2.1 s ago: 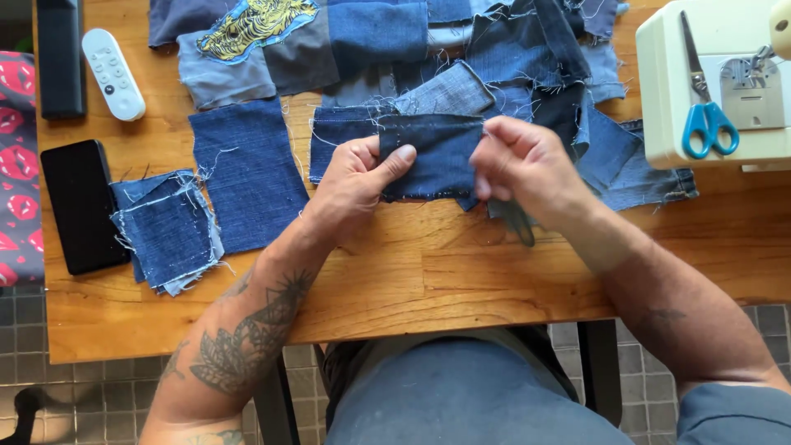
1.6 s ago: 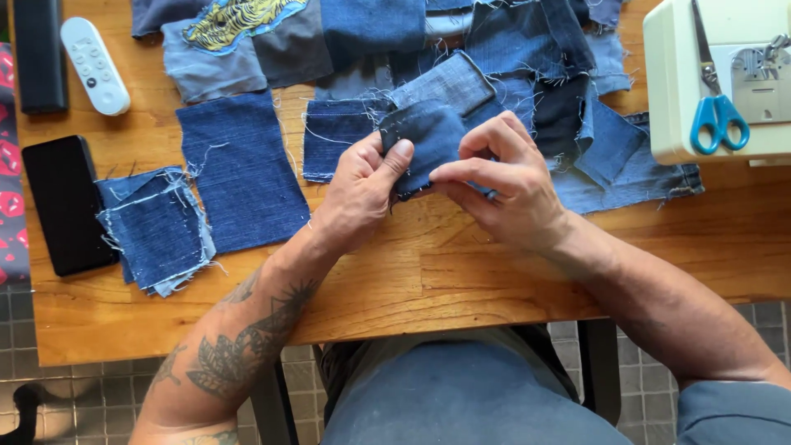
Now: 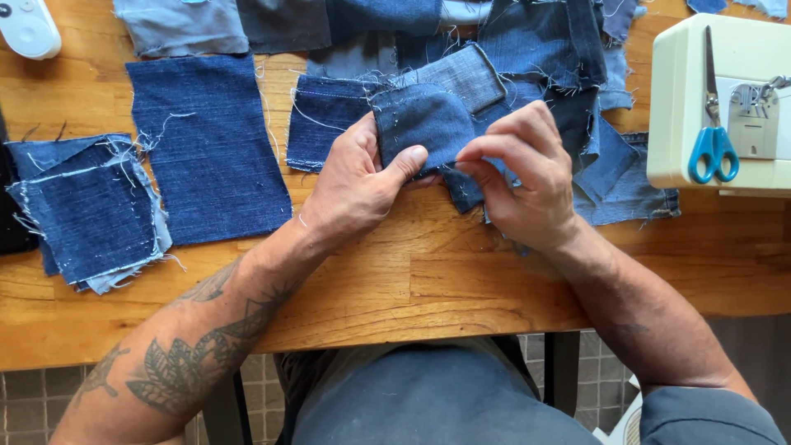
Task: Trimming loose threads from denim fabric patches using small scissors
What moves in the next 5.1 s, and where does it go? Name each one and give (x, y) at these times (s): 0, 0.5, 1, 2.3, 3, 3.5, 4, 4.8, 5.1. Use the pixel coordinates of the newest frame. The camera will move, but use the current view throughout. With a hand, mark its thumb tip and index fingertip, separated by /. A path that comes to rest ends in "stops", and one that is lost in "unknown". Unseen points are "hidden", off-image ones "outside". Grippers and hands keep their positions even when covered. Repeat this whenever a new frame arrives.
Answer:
small dark denim patch: (423, 127) (424, 126) (424, 126) (421, 125) (422, 133) (435, 138) (419, 130) (419, 120) (437, 152)
left hand: (423, 141)/(424, 123) (428, 142)/(427, 119) (428, 143)/(427, 118) (435, 136)/(442, 122) (416, 128)/(435, 121) (432, 145)/(426, 125) (421, 132)/(414, 115) (437, 153)/(432, 81) (439, 158)/(444, 98)
right hand: (458, 155)/(461, 154) (469, 147)/(473, 147) (442, 162)/(448, 159) (487, 144)/(487, 146) (508, 141)/(513, 160) (502, 146)/(502, 134) (445, 179)/(445, 179) (470, 156)/(469, 152) (486, 148)/(493, 145)

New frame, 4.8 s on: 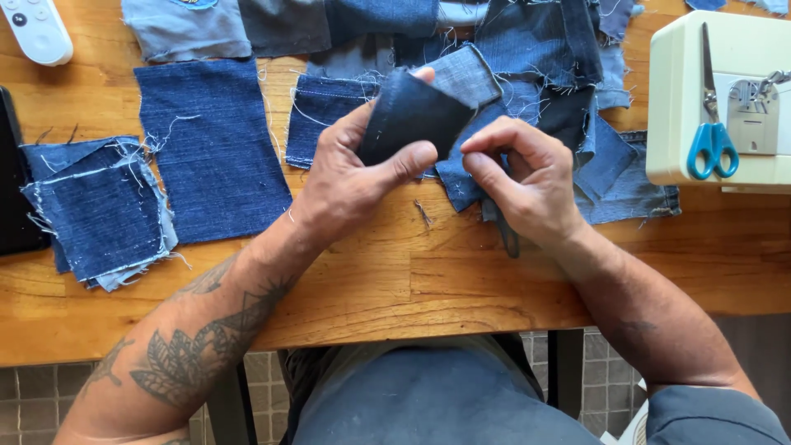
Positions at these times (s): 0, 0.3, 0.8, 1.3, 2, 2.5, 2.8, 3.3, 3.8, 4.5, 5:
small dark denim patch: (415, 119) (435, 150) (436, 162) (447, 189) (413, 146) (415, 156) (404, 154) (395, 148) (400, 154) stops
blue-handled thread snips: (507, 230) (507, 230) (507, 230) (507, 230) (512, 207) (529, 170) (558, 108) (492, 150) (479, 154) stops
left hand: (433, 151)/(428, 81) (436, 156)/(441, 98) (415, 131)/(421, 159) (446, 192)/(427, 170) (428, 150)/(412, 124) (429, 154)/(430, 130) (410, 130)/(402, 120) (422, 147)/(412, 118) (429, 155)/(419, 126) stops
right hand: (468, 154)/(467, 150) (483, 146)/(490, 143) (501, 122)/(516, 110) (466, 179)/(472, 152) (513, 227)/(533, 223) (532, 160)/(510, 162) (557, 128)/(535, 110) (472, 159)/(466, 144) (466, 162)/(463, 154) (461, 158)/(461, 155) (461, 158)/(459, 159)

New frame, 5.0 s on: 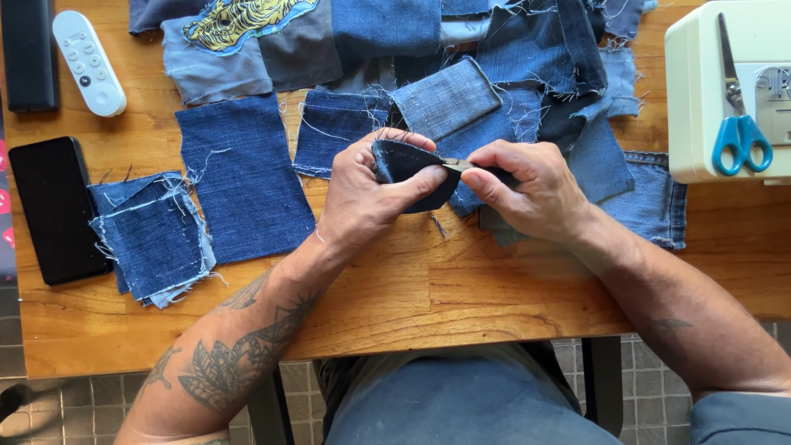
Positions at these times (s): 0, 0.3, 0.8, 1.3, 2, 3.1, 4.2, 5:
small dark denim patch: (415, 173) (414, 174) (417, 177) (428, 182) (436, 184) (444, 200) stops
blue-handled thread snips: (482, 171) (479, 170) (485, 166) (482, 170) (494, 159) (493, 166) (480, 170) (480, 166)
left hand: (441, 174)/(430, 148) (442, 175)/(431, 149) (432, 159)/(428, 148) (450, 170)/(445, 160) (445, 166)/(449, 152) (441, 177)/(445, 161) (446, 181)/(439, 134) (436, 175)/(438, 143)
right hand: (471, 171)/(470, 172) (470, 169)/(467, 175) (475, 168)/(475, 168) (471, 167)/(469, 176) (483, 158)/(482, 169) (478, 168)/(480, 171) stops

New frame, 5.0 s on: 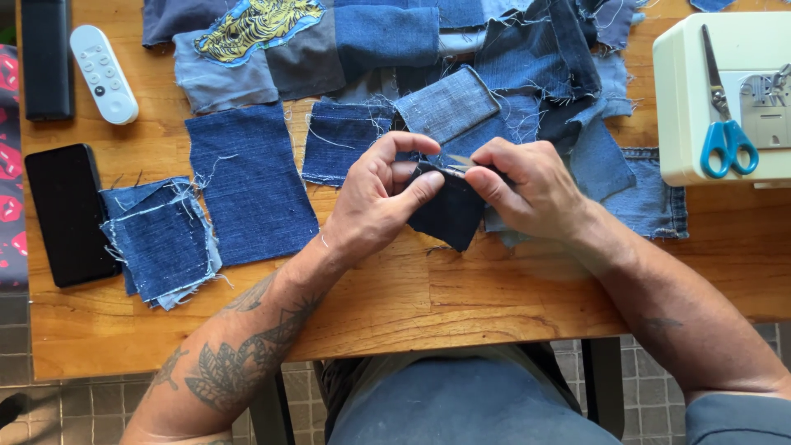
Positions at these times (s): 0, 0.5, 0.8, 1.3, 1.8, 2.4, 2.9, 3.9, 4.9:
small dark denim patch: (446, 208) (454, 226) (456, 227) (438, 179) (447, 201) (435, 199) (439, 202) (450, 197) (424, 176)
blue-handled thread snips: (477, 171) (470, 181) (472, 185) (506, 154) (493, 159) (485, 176) (478, 180) (512, 153) (483, 169)
left hand: (434, 180)/(437, 150) (442, 191)/(436, 136) (449, 197)/(444, 133) (415, 146)/(424, 121) (449, 200)/(447, 193) (449, 185)/(442, 172) (451, 189)/(442, 178) (448, 194)/(444, 149) (425, 159)/(409, 146)
right hand: (474, 171)/(471, 175) (459, 181)/(458, 181) (460, 180)/(458, 185) (471, 165)/(476, 164) (491, 159)/(470, 163) (472, 176)/(473, 185) (464, 173)/(463, 188) (474, 175)/(481, 164) (492, 170)/(482, 185)

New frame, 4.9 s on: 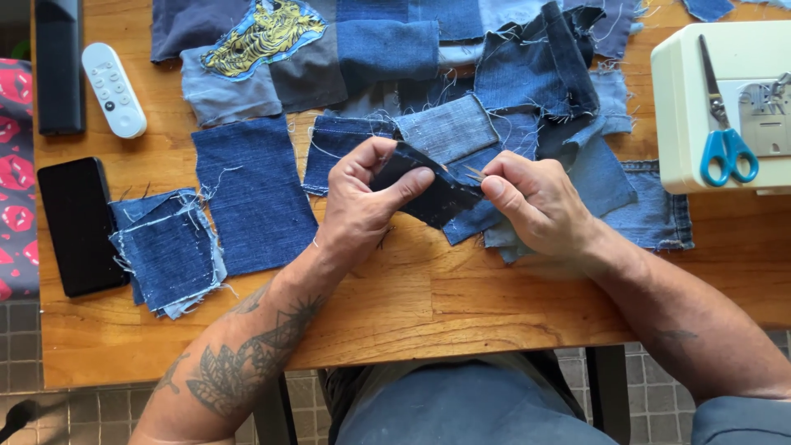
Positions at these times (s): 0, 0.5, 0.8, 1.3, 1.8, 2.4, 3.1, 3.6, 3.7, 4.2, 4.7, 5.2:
small dark denim patch: (426, 185) (424, 184) (423, 184) (422, 183) (426, 190) (432, 197) (438, 199) (440, 194) (426, 191) (423, 187) (430, 189) (431, 189)
blue-handled thread snips: (484, 178) (482, 184) (482, 186) (494, 172) (478, 185) (471, 181) (473, 183) (504, 169) (511, 166) (484, 188) stops
left hand: (427, 168)/(412, 155) (427, 168)/(411, 153) (423, 171)/(408, 155) (425, 169)/(407, 154) (433, 175)/(418, 159) (444, 184)/(429, 166) (442, 187)/(437, 185) (437, 172)/(436, 170) (403, 154)/(404, 152) (442, 185)/(415, 155) (444, 186)/(422, 163) (443, 189)/(424, 164)
right hand: (493, 179)/(484, 194) (492, 182)/(489, 201) (490, 182)/(491, 205) (500, 171)/(496, 195) (479, 180)/(478, 200) (473, 181)/(472, 199) (471, 183)/(470, 197) (494, 160)/(477, 179) (487, 172)/(487, 172) (454, 185)/(449, 160) (463, 181)/(462, 178) (463, 179)/(463, 176)

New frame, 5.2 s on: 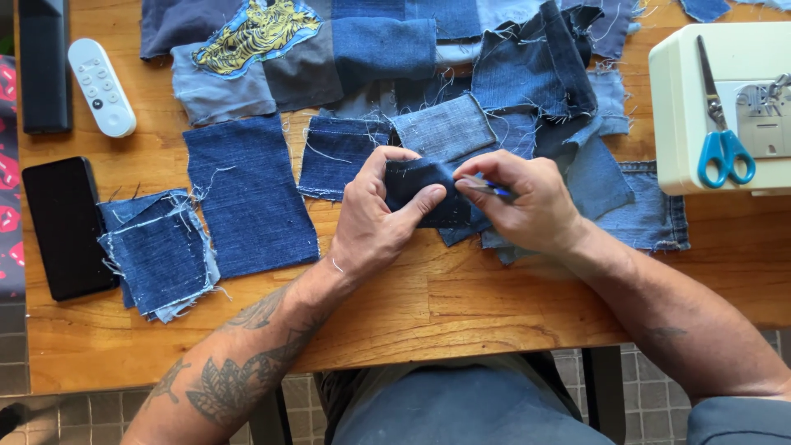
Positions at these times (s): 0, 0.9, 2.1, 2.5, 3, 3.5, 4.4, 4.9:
small dark denim patch: (428, 190) (428, 191) (421, 184) (410, 181) (411, 177) (442, 209) (438, 224) (431, 204)
blue-handled thread snips: (487, 187) (497, 180) (482, 188) (475, 201) (474, 206) (522, 157) (536, 161) (501, 154)
left hand: (440, 190)/(421, 165) (438, 188)/(419, 159) (434, 185)/(409, 146) (426, 175)/(398, 139) (422, 171)/(395, 135) (446, 220)/(455, 235) (443, 206)/(429, 192) (436, 186)/(423, 133)
right hand: (461, 181)/(460, 178) (476, 170)/(472, 161) (457, 197)/(462, 178) (448, 202)/(451, 188) (447, 206)/(443, 186) (529, 161)/(504, 180) (466, 202)/(514, 190) (489, 167)/(498, 141)

